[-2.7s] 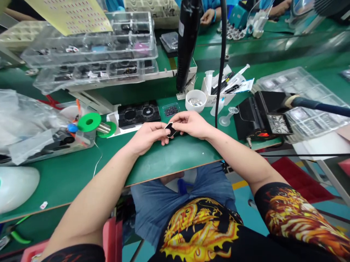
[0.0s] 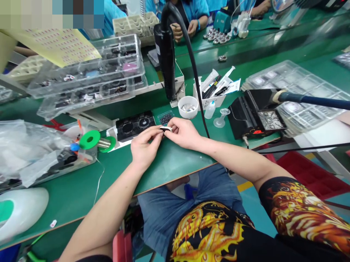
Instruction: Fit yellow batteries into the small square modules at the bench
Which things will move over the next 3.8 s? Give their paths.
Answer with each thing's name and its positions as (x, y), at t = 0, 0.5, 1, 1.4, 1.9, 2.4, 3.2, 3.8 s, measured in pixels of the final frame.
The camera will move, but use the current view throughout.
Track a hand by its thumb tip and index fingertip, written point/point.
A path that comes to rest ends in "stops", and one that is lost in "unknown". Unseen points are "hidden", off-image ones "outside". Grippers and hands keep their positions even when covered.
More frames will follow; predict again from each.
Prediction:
left hand: (162, 134)/(164, 132) (162, 134)/(165, 135) (162, 134)/(164, 134) (161, 134)/(163, 133) (161, 136)/(162, 137) stops

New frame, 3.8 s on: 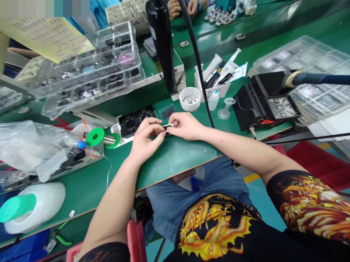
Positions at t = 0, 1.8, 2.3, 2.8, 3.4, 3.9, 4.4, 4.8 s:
small square module with black face: (167, 128) (168, 127) (169, 125) (168, 125) (171, 118) (184, 223) (186, 207) (190, 203)
left hand: (165, 132)/(164, 132) (67, 211)/(67, 213) (73, 209)/(70, 210) (71, 211)/(69, 210) (64, 228)/(62, 230) (191, 235)/(187, 223) (194, 218)/(194, 215) (196, 212)/(194, 210)
right hand: (168, 129)/(171, 128) (168, 128)/(170, 124) (169, 127)/(171, 123) (168, 127)/(172, 124) (169, 122)/(173, 119) (189, 227)/(187, 220) (188, 212)/(185, 203) (190, 209)/(187, 201)

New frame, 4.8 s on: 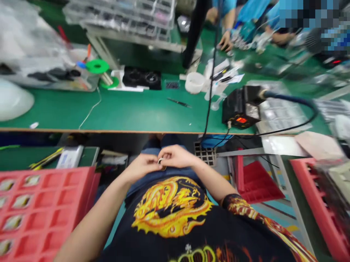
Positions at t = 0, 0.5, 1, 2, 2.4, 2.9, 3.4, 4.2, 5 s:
small square module with black face: (160, 161) (152, 156) (146, 155) (151, 151) (145, 148) (140, 148) (144, 150) (151, 151) (152, 152)
left hand: (164, 167)/(161, 168) (154, 159)/(154, 159) (147, 155)/(144, 158) (153, 152)/(150, 153) (147, 149)/(144, 151) (142, 149)/(137, 152) (145, 150)/(140, 154) (152, 152)/(149, 154) (152, 151)/(152, 153)
right hand: (159, 165)/(158, 161) (150, 155)/(153, 153) (161, 135)/(164, 136) (155, 147)/(152, 148) (159, 149)/(158, 146) (159, 156)/(158, 157) (159, 156)/(158, 157) (150, 153)/(154, 155) (151, 153)/(156, 154)

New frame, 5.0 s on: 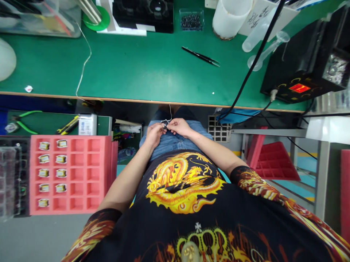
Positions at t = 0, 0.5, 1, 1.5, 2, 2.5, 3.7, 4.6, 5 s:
thin white strip: (171, 114) (170, 114) (170, 114) (171, 114) (170, 113) (171, 112) (176, 107) hidden hidden
right hand: (164, 126)/(169, 127) (164, 127)/(168, 127) (163, 126)/(169, 127) (163, 126)/(169, 127) (169, 122)/(169, 120) (168, 123)/(167, 122) (175, 107)/(177, 108) (168, 119)/(168, 125) (168, 121)/(169, 126)

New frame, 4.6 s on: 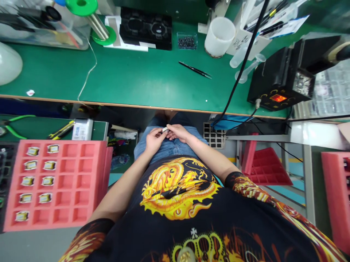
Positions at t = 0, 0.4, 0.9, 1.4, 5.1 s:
right hand: (165, 125)/(165, 131) (164, 126)/(165, 131) (165, 131)/(166, 131) (163, 133)/(165, 133) (161, 128)/(163, 131)

